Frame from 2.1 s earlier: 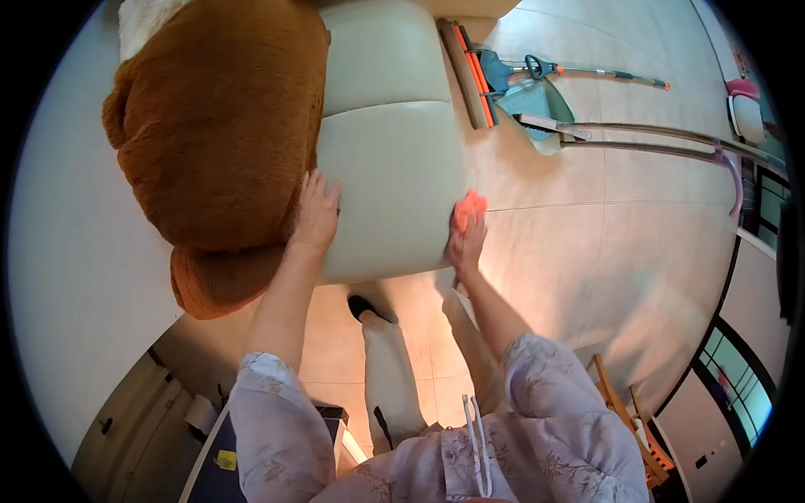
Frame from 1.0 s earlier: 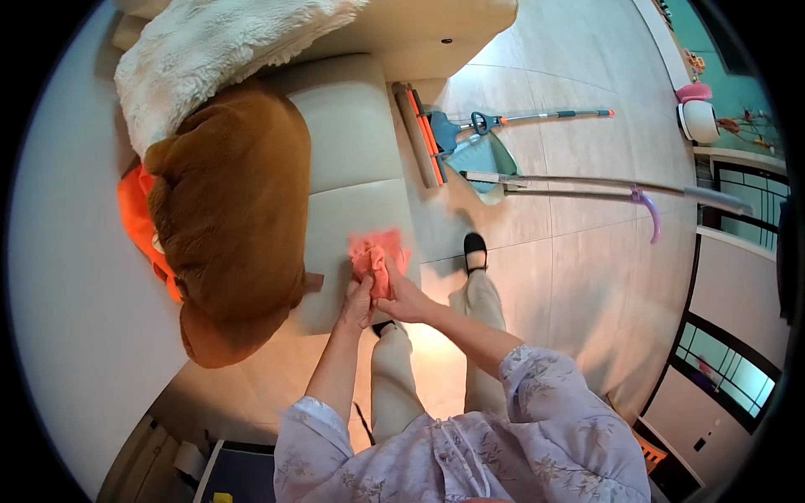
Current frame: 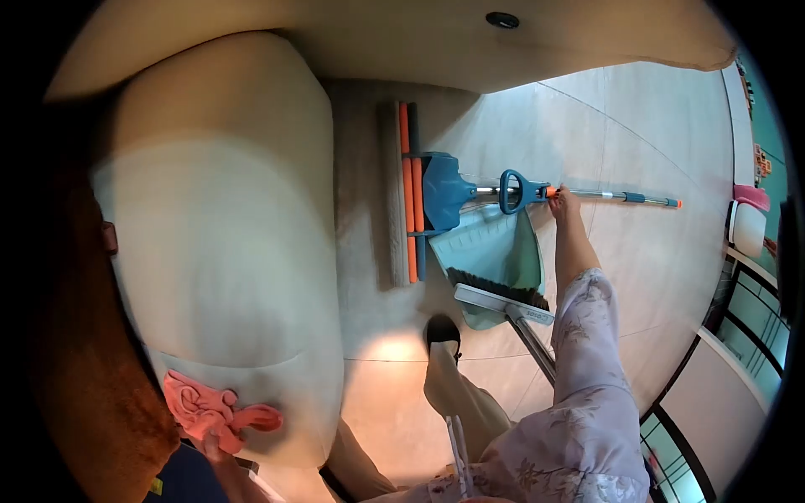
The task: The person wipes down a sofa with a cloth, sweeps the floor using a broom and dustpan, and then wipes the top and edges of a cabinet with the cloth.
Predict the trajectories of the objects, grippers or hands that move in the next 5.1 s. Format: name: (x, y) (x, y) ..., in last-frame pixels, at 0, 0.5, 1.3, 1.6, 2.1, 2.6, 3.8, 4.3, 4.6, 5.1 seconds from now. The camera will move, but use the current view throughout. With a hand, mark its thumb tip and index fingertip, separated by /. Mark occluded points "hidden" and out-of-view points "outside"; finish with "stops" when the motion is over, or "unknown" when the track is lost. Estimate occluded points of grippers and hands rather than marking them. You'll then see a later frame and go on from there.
coral pink cloth: (211, 412) (233, 391) (241, 392) (241, 396) (242, 396) (274, 449) (319, 422) (279, 434) (228, 407) (298, 439)
blue and orange sponge mop: (538, 192) (561, 193) (521, 196) (489, 151) (359, 124) (341, 161) (379, 159) stops
left hand: (206, 425)/(206, 411) (224, 407)/(214, 385) (235, 404)/(231, 385) (234, 408)/(227, 384) (236, 406)/(226, 383) (269, 460)/(258, 436) outside outside outside outside/(303, 500)
right hand: (562, 181)/(559, 184) (604, 188)/(602, 185) (519, 221)/(543, 214) (434, 181)/(470, 161) (246, 199)/(288, 154) (238, 351)/(254, 263) (335, 441)/(330, 430) (304, 451)/(287, 448) (243, 427)/(222, 417) (317, 452)/(301, 448)

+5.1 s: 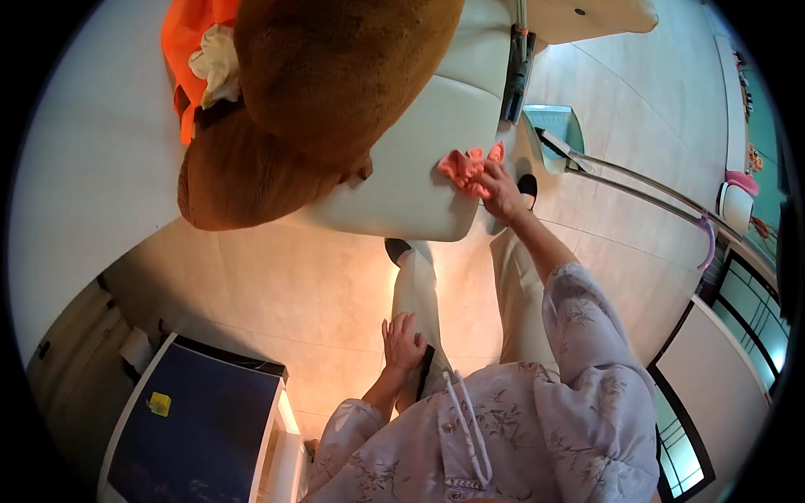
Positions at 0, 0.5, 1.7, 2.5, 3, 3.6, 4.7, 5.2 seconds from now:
coral pink cloth: (470, 170) (485, 164) (446, 247) (432, 173) (393, 230) (346, 229) (314, 213) (283, 202)
left hand: (421, 335)/(412, 315) (451, 354)/(444, 335) (442, 359)/(438, 338) (332, 214)/(333, 183) (302, 207)/(304, 183) (252, 192)/(253, 177) (246, 187)/(242, 171) (242, 189)/(239, 173)
right hand: (480, 188)/(472, 178) (480, 182)/(488, 167) (430, 247)/(439, 237) (410, 199)/(413, 182) (403, 256)/(395, 249) (353, 252)/(340, 247) (300, 224)/(294, 213) (294, 214)/(291, 214)

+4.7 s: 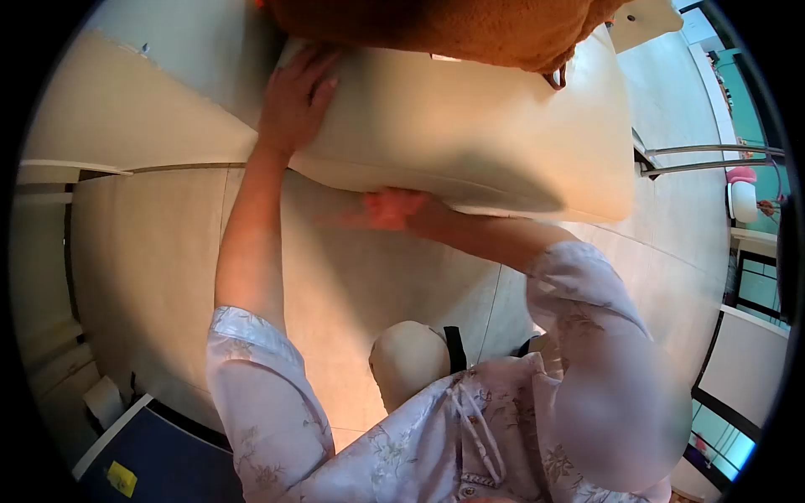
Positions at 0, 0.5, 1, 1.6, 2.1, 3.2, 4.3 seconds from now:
coral pink cloth: (391, 209) (340, 193) (491, 241) (544, 229) (508, 210) (548, 225) (617, 210)
left hand: (335, 80)/(337, 52) (328, 80)/(330, 54) (331, 80)/(337, 52) (320, 85)/(327, 58) (315, 86)/(322, 57) (495, 100)/(494, 68) (521, 105)/(513, 74)
right hand: (367, 224)/(357, 208) (355, 213)/(349, 213) (486, 230)/(483, 225) (575, 215)/(563, 205) (537, 230)/(529, 212) (574, 203)/(571, 197) (611, 213)/(609, 205)

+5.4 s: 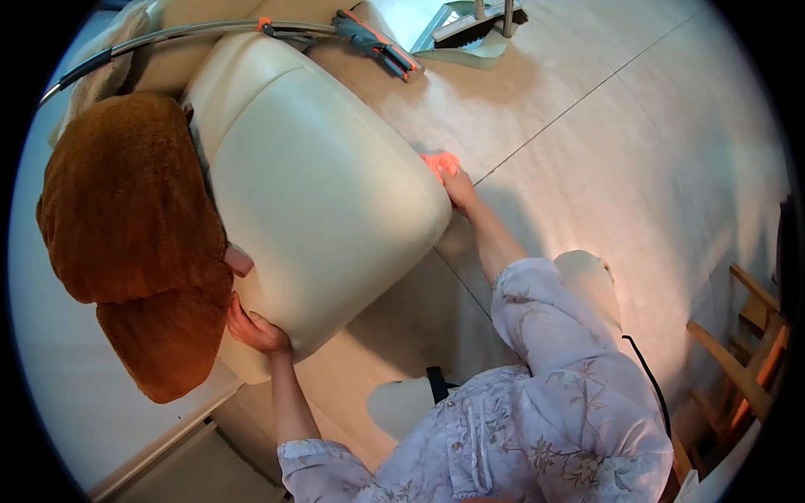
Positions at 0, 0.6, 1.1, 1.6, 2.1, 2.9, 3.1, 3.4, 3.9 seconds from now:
coral pink cloth: (440, 166) (451, 183) (420, 270) (394, 290) (425, 270) (324, 338) (291, 366) (303, 340) (252, 381)
left hand: (252, 312)/(235, 295) (251, 315)/(234, 296) (254, 317)/(235, 301) (300, 339)/(275, 329) (358, 359)/(346, 348) (384, 361)/(386, 349) (364, 367)/(363, 354) (365, 366)/(367, 356) (348, 364)/(345, 357)
right hand: (437, 166)/(436, 166) (445, 184)/(444, 175) (427, 248)/(421, 251) (406, 263)/(397, 260) (393, 281)/(412, 256) (320, 356)/(305, 350) (307, 383)/(287, 385) (325, 356)/(302, 361) (268, 388)/(261, 390)

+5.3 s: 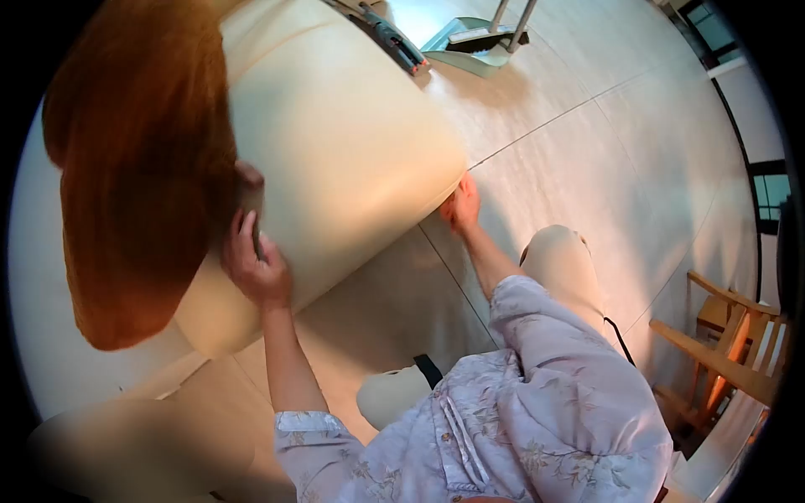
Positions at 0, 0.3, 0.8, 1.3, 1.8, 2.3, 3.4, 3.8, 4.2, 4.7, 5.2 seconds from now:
coral pink cloth: (458, 201) (456, 194) (462, 163) (447, 146) (424, 94) (475, 135) (442, 213) (382, 260) (422, 245) (430, 224) (401, 254)
right hand: (455, 173)/(454, 165) (454, 182)/(454, 178) (450, 157)/(450, 153) (431, 140)/(428, 137) (409, 103)/(405, 100) (461, 154)/(464, 139) (444, 207)/(440, 203) (383, 243)/(386, 244) (433, 215)/(426, 212) (398, 249)/(408, 235) (382, 283)/(390, 266)

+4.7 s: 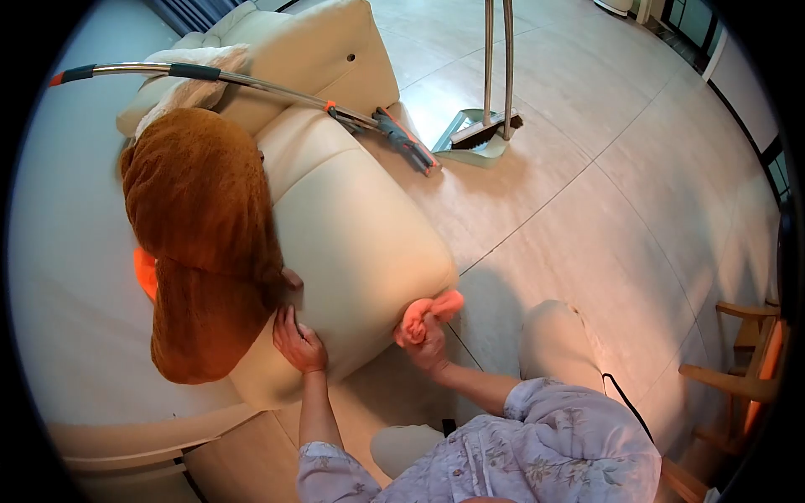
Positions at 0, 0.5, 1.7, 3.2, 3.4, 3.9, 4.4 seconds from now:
coral pink cloth: (428, 314) (404, 338) (308, 388) (604, 330) (740, 307) (716, 68) hidden
left hand: (301, 325)/(291, 307) (302, 325)/(291, 308) (270, 334)/(273, 324) (401, 441)/(391, 418) outside (578, 292)/(543, 286) (633, 71)/(615, 79)
right hand: (402, 334)/(411, 323) (389, 360)/(395, 347) (315, 401)/(301, 389) (601, 328)/(595, 315) (730, 306)/(728, 295) (728, 75)/(713, 70) unknown

